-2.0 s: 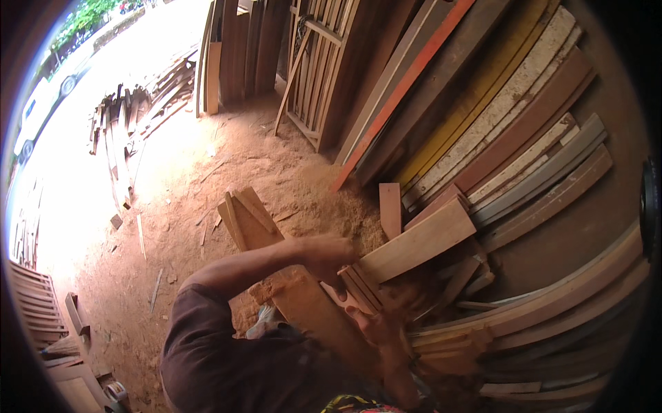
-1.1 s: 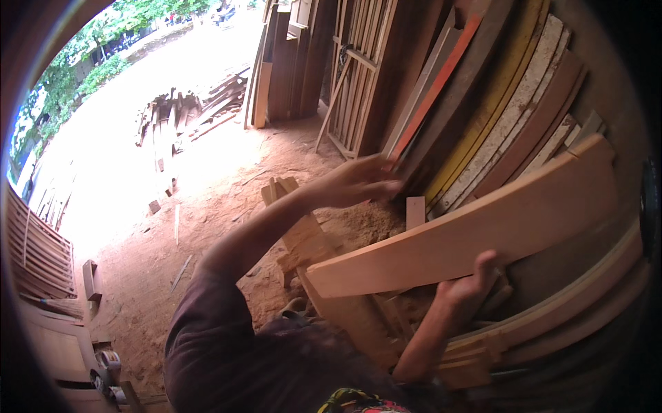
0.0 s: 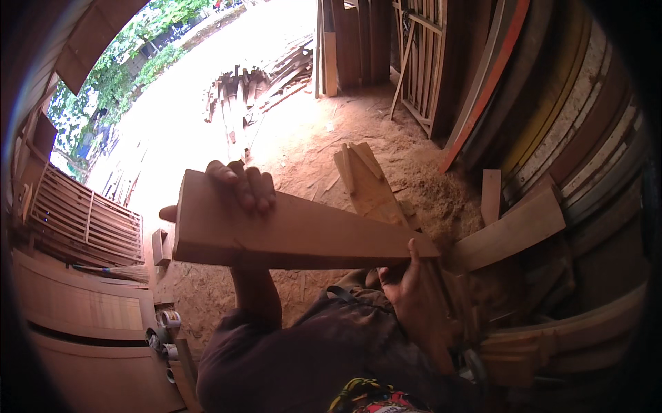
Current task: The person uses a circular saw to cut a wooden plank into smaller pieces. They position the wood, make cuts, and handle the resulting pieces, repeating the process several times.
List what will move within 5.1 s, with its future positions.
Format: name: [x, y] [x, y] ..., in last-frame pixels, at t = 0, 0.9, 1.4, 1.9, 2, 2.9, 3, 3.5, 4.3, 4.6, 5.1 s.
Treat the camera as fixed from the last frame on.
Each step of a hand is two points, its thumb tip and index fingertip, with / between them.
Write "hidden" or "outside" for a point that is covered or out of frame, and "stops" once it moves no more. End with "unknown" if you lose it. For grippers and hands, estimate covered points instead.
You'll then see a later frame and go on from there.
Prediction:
wide wooden plank: [300, 233] [307, 207] [326, 184] [362, 226] [349, 218] [473, 140] [480, 147] [464, 214] [455, 219] [452, 236] [451, 246]
left hand: [161, 217]/[228, 175] [140, 148]/[259, 102] [208, 53]/[274, 52] [258, 20]/[317, 35] [220, 37]/[288, 44] [449, 19]/[468, 62] [487, 36]/[494, 76] [477, 180]/[481, 174] [462, 186]/[467, 182] [456, 215]/[458, 208] [450, 229]/[453, 215]
right hand: [417, 239]/[397, 241] [425, 237]/[402, 245] [419, 233]/[392, 246] [412, 236]/[390, 249] [418, 237]/[397, 250] [451, 234]/[419, 241] [453, 235]/[423, 241] [440, 257]/[427, 264] [426, 253]/[432, 254] [425, 262]/[435, 258] [427, 265]/[438, 265]

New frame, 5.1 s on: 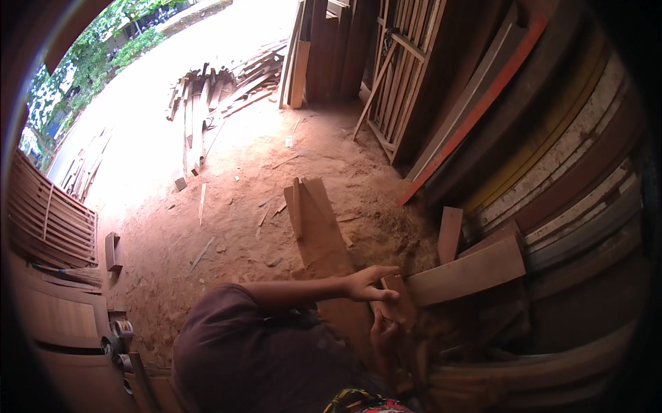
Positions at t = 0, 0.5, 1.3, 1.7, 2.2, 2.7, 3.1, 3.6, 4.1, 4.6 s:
wide wooden plank: [397, 301] [392, 308] [371, 303] [370, 301] [372, 292] [362, 295] [354, 326] [359, 338] [346, 277] [346, 277]
teal circular saw with wooden guide fence: outside outside outside outside outside outside outside outside outside [433, 398]
left hand: [395, 298]/[402, 276] [384, 308]/[386, 293] [347, 300]/[355, 278] [362, 299]/[373, 294] [352, 291]/[371, 289] [349, 291]/[370, 285] [327, 278]/[332, 260] [345, 297]/[354, 271] [327, 357]/[345, 341] [432, 393]/[451, 377]
right hand: [371, 313]/[383, 312] [367, 316]/[381, 307] [362, 316]/[385, 310] [359, 313]/[380, 302] [359, 310]/[378, 296] [356, 302]/[377, 289] [390, 376]/[404, 371] outside outside [398, 398]/[412, 385]

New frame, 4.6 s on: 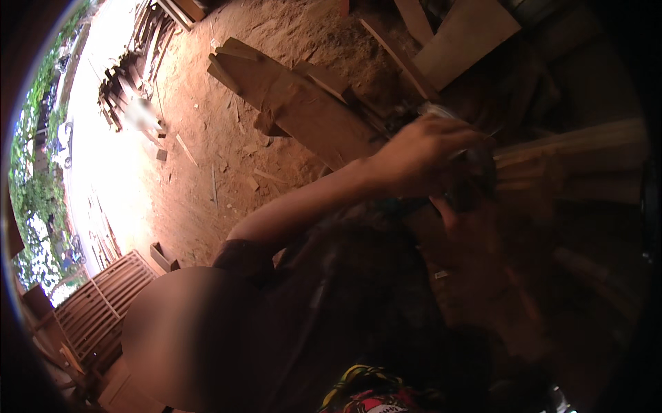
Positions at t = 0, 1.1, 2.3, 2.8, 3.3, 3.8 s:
teal circular saw with wooden guide fence: [455, 165] [345, 120] [356, 136] [353, 134] [343, 128] [348, 125]
left hand: [470, 172]/[482, 139] [409, 110]/[418, 89] [325, 81]/[294, 88] [318, 81]/[296, 89] [320, 80]/[309, 89] [323, 76]/[309, 86]
right hand: [433, 198]/[445, 174] [358, 182]/[370, 168] [339, 195]/[339, 159] [337, 190]/[338, 168] [333, 188]/[335, 160] [334, 186]/[335, 155]

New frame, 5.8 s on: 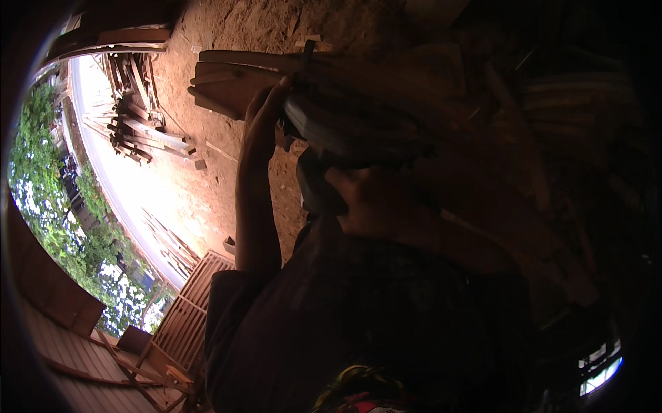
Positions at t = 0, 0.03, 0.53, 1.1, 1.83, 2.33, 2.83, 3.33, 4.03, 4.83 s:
teal circular saw with wooden guide fence: [341, 142] [341, 143] [338, 140] [333, 139] [327, 137] [323, 136] [322, 135] [320, 134] [315, 133] [304, 128]
left hand: [281, 83]/[288, 87] [281, 83]/[287, 87] [278, 81]/[285, 85] [273, 80]/[283, 86] [265, 80]/[277, 85] [261, 82]/[273, 84] [258, 85]/[272, 83] [254, 86]/[269, 82] [251, 84]/[266, 79] [243, 81]/[258, 78]
right hand: [341, 212]/[339, 186] [341, 212]/[338, 186] [338, 211]/[334, 185] [334, 212]/[330, 186] [326, 207]/[323, 183] [322, 204]/[320, 182] [320, 200]/[316, 180] [317, 201]/[314, 179] [313, 200]/[309, 177] [304, 195]/[298, 171]

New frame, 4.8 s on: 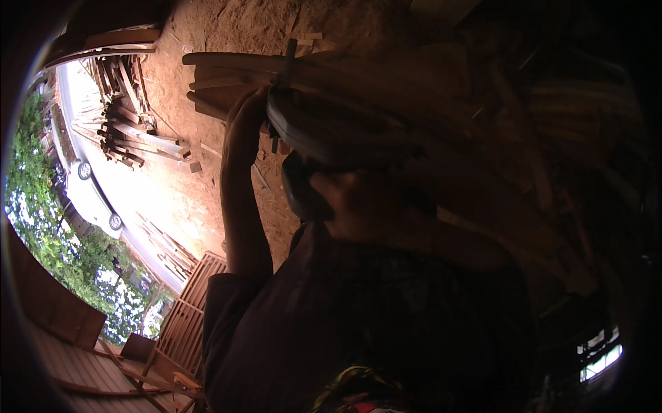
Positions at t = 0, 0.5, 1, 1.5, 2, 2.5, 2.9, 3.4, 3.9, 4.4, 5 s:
teal circular saw with wooden guide fence: [326, 145] [281, 126] [236, 159] [331, 216] [417, 264] [492, 235] [498, 234] [490, 234] [495, 254] [512, 278] [520, 222]
left hand: [254, 91]/[269, 87] [226, 90]/[232, 76] [168, 150]/[160, 128] [253, 200]/[245, 175] [305, 170]/[298, 144] [337, 130]/[342, 129] [361, 133]/[369, 144] [357, 132]/[373, 145] [339, 129]/[351, 131] [365, 161]/[368, 161] [375, 147]/[376, 146]
right hand: [330, 215]/[324, 191] [284, 196]/[276, 166] [263, 222]/[248, 202] [360, 289]/[344, 269] [412, 278]/[411, 260] [506, 226]/[520, 203] [520, 253]/[530, 243] [513, 254]/[523, 240] [513, 252]/[524, 238] [516, 244]/[522, 226] [519, 227]/[532, 210]

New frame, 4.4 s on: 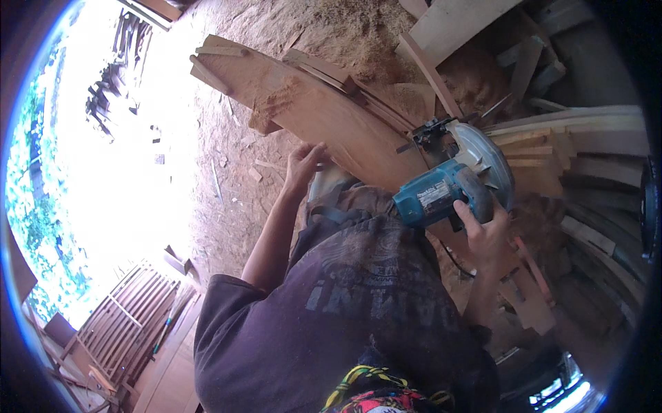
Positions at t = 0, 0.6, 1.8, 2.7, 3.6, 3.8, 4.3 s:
wide wooden plank: [346, 132] [346, 132] [344, 125] [318, 54] outside outside outside
teal circular saw with wooden guide fence: [457, 186] [464, 199] [460, 204] [436, 219] stops
left hand: [321, 143]/[324, 148] [332, 140]/[333, 143] [297, 89]/[286, 71] [311, 75]/[317, 44] unknown
right hand: [460, 202]/[465, 192] [464, 222]/[477, 209] [462, 211]/[472, 197] [339, 86]/[353, 62] unknown

